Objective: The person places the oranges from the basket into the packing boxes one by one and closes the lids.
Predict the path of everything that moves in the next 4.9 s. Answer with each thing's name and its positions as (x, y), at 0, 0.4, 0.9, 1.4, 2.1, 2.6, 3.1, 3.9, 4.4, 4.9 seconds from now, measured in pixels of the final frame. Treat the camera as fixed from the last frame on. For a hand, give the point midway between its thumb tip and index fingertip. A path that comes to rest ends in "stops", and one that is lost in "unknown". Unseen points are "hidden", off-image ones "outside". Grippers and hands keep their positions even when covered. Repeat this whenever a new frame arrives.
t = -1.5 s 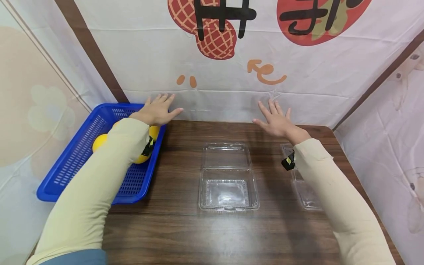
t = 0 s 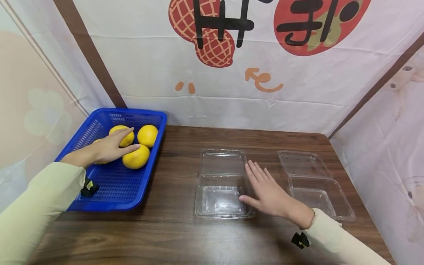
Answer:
clear plastic clamshell box: (224, 185) (224, 185) (222, 185) (222, 185) (219, 180) (215, 173) (214, 172) stops
left hand: (129, 137) (129, 148) (131, 154) (133, 155) (135, 158) (136, 158) (135, 157) (133, 159) (129, 157) (127, 157)
right hand: (234, 181) (231, 192) (230, 196) (230, 195) (226, 189) (221, 183) unknown

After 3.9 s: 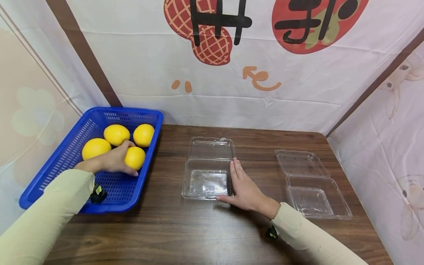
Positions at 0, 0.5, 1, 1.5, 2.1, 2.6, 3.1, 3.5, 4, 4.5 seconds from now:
yellow orange: (134, 158) (130, 157) (129, 156) (128, 150) (128, 147) (129, 144) (142, 145) (157, 149) (173, 154) (189, 159)
left hand: (128, 159) (124, 157) (122, 157) (123, 151) (124, 148) (126, 145) (138, 145) (152, 148) (168, 154) (183, 160)

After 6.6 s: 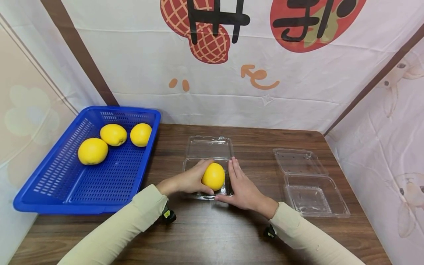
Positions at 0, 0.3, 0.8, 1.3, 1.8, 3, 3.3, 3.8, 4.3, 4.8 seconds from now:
left hand: (206, 176) (207, 176) (210, 177) (213, 178) (212, 176) (207, 165) (204, 162) (203, 158) (202, 161) (197, 163)

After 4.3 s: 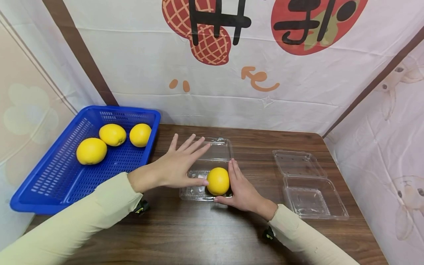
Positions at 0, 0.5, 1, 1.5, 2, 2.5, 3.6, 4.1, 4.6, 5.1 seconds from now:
left hand: (202, 162) (197, 163) (189, 161) (183, 158) (176, 153) (171, 151) (145, 136) (130, 132) (117, 129) (110, 126)

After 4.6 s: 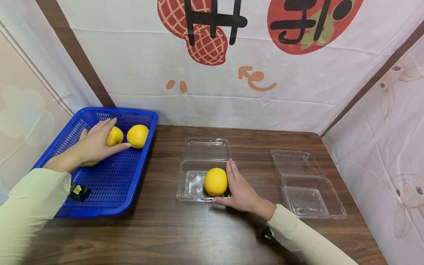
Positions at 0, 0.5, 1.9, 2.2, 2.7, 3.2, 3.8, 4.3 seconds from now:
yellow orange: (89, 162) (89, 162) (92, 152) (92, 152) (94, 152) stops
left hand: (114, 130) (106, 127) (89, 150) stops

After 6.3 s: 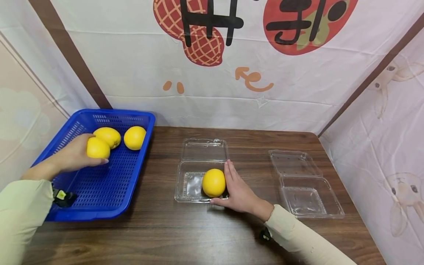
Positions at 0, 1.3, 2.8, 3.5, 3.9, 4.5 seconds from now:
yellow orange: (98, 149) (109, 146) (130, 148) (141, 150) (146, 150) (151, 151)
left hand: (95, 150) (106, 144) (128, 146) (139, 149) (144, 150) (149, 150)

